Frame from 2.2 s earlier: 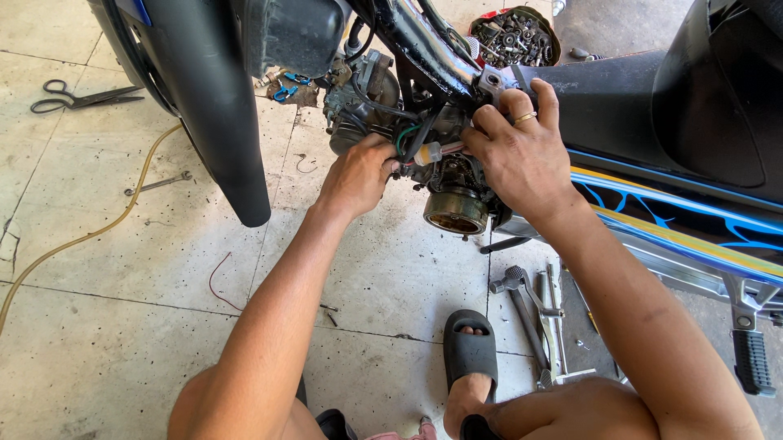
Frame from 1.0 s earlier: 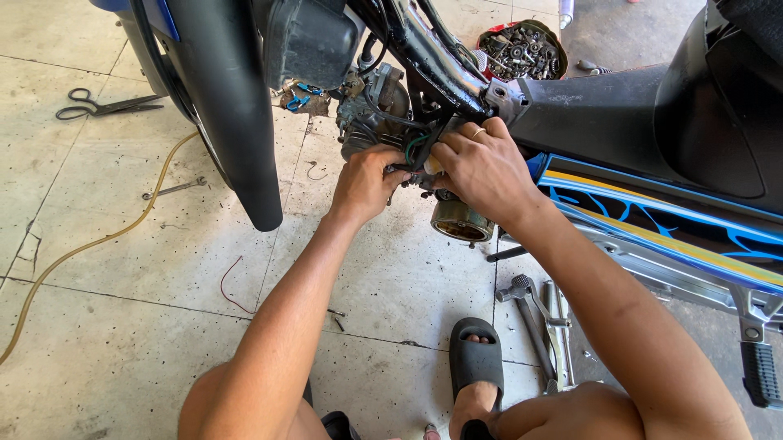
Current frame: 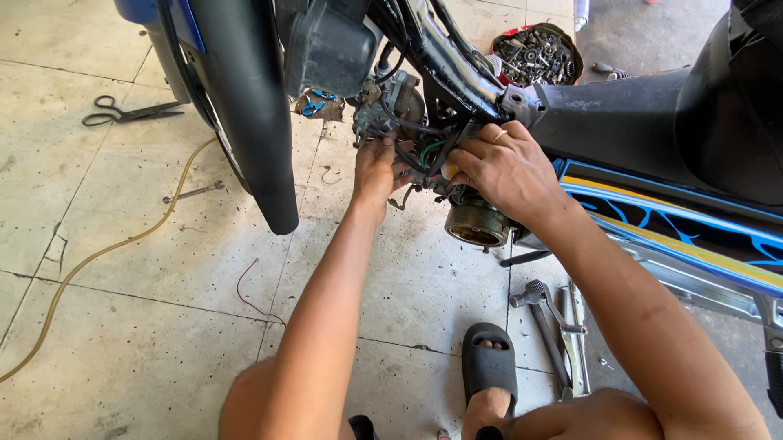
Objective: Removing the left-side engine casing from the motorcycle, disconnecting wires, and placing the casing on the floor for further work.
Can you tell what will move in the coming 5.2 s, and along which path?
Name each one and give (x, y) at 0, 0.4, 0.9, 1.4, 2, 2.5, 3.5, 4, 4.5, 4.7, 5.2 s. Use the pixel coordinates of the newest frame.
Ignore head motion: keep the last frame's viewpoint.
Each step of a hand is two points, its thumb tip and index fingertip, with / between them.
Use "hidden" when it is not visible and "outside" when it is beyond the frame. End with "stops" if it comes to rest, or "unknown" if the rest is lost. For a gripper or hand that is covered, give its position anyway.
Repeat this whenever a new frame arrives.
black rubber hose: (409, 160) (404, 160) (409, 162) (403, 162) (405, 161) (406, 158) hidden hidden hidden (415, 168) (425, 175)
left hand: (386, 143)/(395, 139) (381, 136)/(386, 132) (382, 120)/(383, 135) (377, 123)/(382, 139) (377, 128)/(384, 129) (388, 128)/(390, 135) (386, 121)/(378, 137) (389, 125)/(381, 142) (409, 139)/(405, 144) (387, 138)/(382, 147) (431, 188)/(426, 163)
right hand: (444, 185)/(458, 164) (444, 186)/(456, 164) (445, 185)/(454, 164) (447, 183)/(451, 162) (445, 182)/(451, 161) (444, 181)/(448, 170) (398, 160)/(398, 170) (406, 161)/(404, 172) (428, 175)/(415, 167) (492, 172)/(476, 161) (456, 196)/(460, 168)

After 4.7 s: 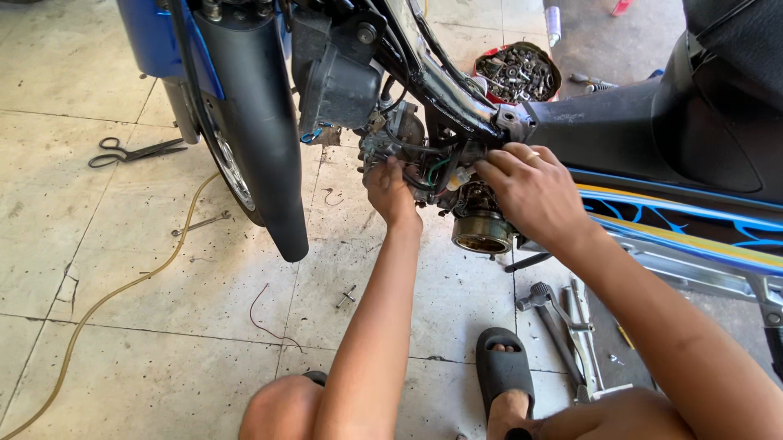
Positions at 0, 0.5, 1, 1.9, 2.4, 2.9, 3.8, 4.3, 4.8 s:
translucent yellow fuel filter with tube: (459, 178) (452, 183) (456, 184) (464, 186) (464, 191) (470, 203) (463, 192) (457, 187) (456, 184)
black rubber hose: (417, 185) (428, 190) hidden hidden hidden (443, 194) (444, 193) (434, 187) (428, 189)
left hand: (390, 159)/(385, 167) (434, 201)/(428, 179) (458, 205)/(453, 171) (454, 195)/(457, 183) (455, 197)/(459, 184) (440, 204)/(452, 191) (448, 201)/(454, 190) (443, 202)/(438, 184) (442, 199)/(434, 183)
right hand: (491, 183)/(475, 174) (458, 207)/(460, 181) (456, 209)/(466, 189) (459, 204)/(461, 181) (463, 201)/(459, 185) (467, 219)/(460, 200) (462, 203)/(459, 186) (456, 205)/(456, 176) (481, 182)/(466, 175)

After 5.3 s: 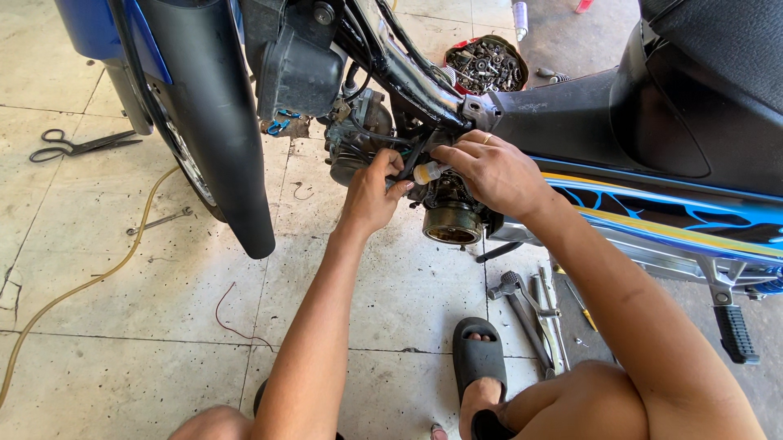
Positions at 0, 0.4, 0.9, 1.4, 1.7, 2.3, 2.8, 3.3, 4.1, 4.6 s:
black rubber hose: (398, 178) (397, 178) (397, 178) (396, 179) (397, 179) (402, 178) (393, 183) (379, 173) hidden hidden
left hand: (413, 190)/(404, 173) (414, 190)/(403, 172) (415, 190)/(403, 172) (414, 190)/(402, 172) (414, 191)/(403, 174) (414, 191)/(406, 174) (397, 189)/(401, 170) (362, 187)/(360, 177) (395, 177)/(387, 177) (386, 176)/(388, 180)
right hand: (453, 169)/(436, 160) (451, 170)/(435, 163) (449, 174)/(434, 166) (448, 176)/(433, 167) (445, 179)/(434, 170) (446, 173)/(434, 171) (448, 171)/(434, 167) (445, 170)/(434, 166) outside outside/(774, 210)

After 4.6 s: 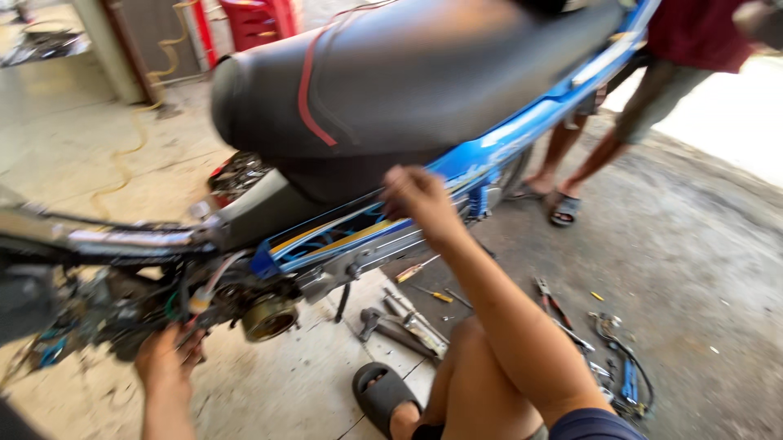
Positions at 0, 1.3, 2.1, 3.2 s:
grey metal engine casing with stator and wire: hidden hidden (568, 278) (432, 370)
grey-white rag: hidden (545, 370) (545, 370) (565, 375)
left hand: (181, 324)/(187, 326) (290, 340)/(273, 325) (271, 410)/(263, 367) (425, 438)/(422, 391)

